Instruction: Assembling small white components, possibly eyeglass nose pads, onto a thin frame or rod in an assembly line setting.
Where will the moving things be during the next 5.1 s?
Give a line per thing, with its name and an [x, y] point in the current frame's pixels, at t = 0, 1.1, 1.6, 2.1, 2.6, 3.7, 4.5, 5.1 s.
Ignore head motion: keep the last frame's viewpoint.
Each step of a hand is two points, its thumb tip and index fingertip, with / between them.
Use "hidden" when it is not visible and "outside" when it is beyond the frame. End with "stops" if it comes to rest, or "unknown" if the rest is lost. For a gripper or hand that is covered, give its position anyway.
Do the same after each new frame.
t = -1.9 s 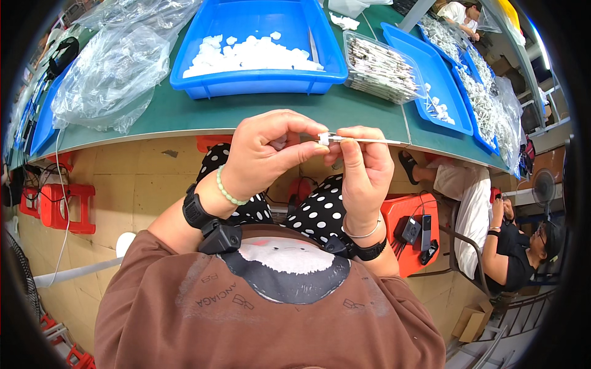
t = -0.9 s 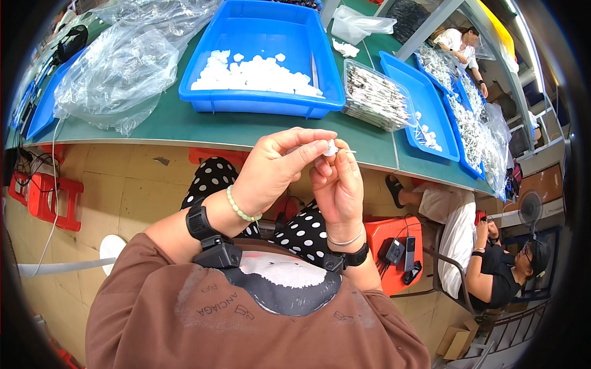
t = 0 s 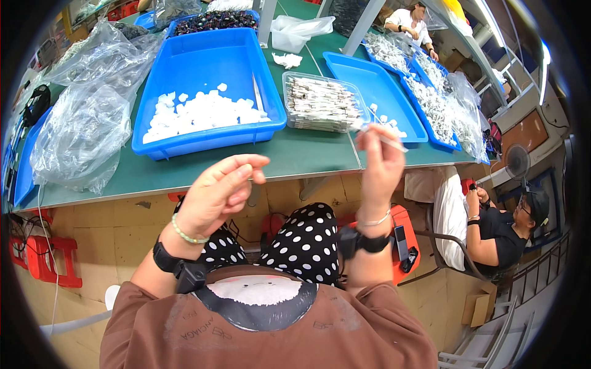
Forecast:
thin white rod with metal tip: hidden hidden [294, 200] [303, 196] [297, 205] [297, 203] [310, 172] [312, 168]
handful of white plastic caps: hidden [230, 193] hidden hidden hidden hidden [239, 203] [242, 198]
left hand: [248, 170]/[263, 163] [237, 174]/[248, 182] [250, 178]/[263, 169] [265, 188]/[271, 185] [259, 185]/[263, 187] [256, 183]/[256, 187] [249, 178]/[266, 170] [252, 176]/[267, 165]
right hand: [371, 133]/[368, 126] [349, 73]/[359, 64] [290, 185]/[284, 170] [278, 192]/[281, 180] [271, 194]/[275, 185] [271, 192]/[274, 182] [295, 174]/[291, 165] [296, 173]/[291, 160]

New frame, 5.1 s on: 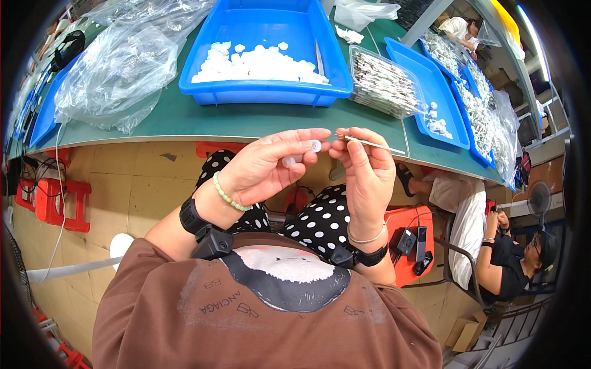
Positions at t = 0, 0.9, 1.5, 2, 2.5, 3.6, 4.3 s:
thin white rod with metal tip: [371, 144] [365, 151] [365, 158] [359, 159] [355, 159] [352, 162] [351, 163]
right hand: [354, 145]/[351, 131] [346, 155]/[346, 140] [338, 157]/[342, 141] [334, 155]/[335, 141] [335, 155]/[334, 143] [332, 159]/[332, 147] [330, 159]/[333, 146]

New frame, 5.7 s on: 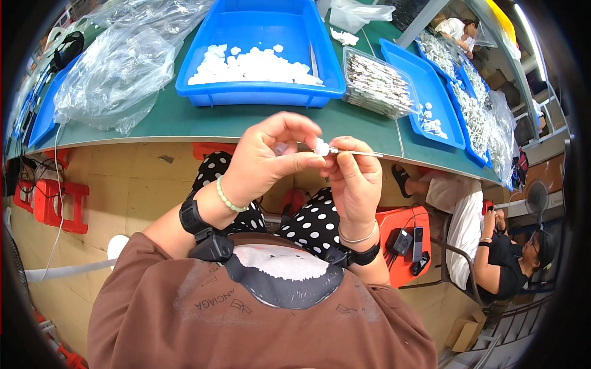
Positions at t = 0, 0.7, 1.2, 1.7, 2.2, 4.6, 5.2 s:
thin white rod with metal tip: [356, 152] [337, 145] [340, 150] hidden hidden hidden hidden
small white plastic cap: [321, 148] [322, 148] [323, 157] [441, 110] hidden hidden hidden
left hand: [315, 158]/[316, 141] [314, 140]/[319, 144] [316, 156]/[318, 155] [295, 141]/[300, 143] [301, 147]/[302, 152] [287, 142]/[287, 139] [285, 131]/[293, 134]
right hand: [342, 156]/[333, 143] [340, 147]/[327, 137] [345, 155]/[330, 145] [443, 124]/[444, 112] [372, 80]/[367, 72] [499, 351]/[518, 330] [309, 161]/[312, 131]

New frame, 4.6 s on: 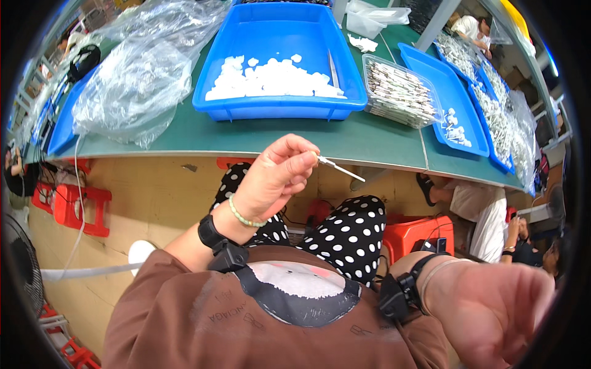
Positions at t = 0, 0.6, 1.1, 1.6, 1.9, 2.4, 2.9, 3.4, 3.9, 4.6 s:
thin white rod with metal tip: [341, 169] [348, 169] [369, 178] [360, 195] [354, 202] [352, 202] [354, 200] [369, 187] [381, 162] [389, 171]
left hand: [307, 158]/[307, 155] [304, 147]/[313, 150] [324, 163]/[334, 160] [323, 162]/[330, 165] [323, 160]/[327, 165] [323, 158]/[327, 163] [323, 158]/[323, 162] [318, 158]/[318, 163] [313, 163]/[334, 149] [316, 162]/[337, 158]

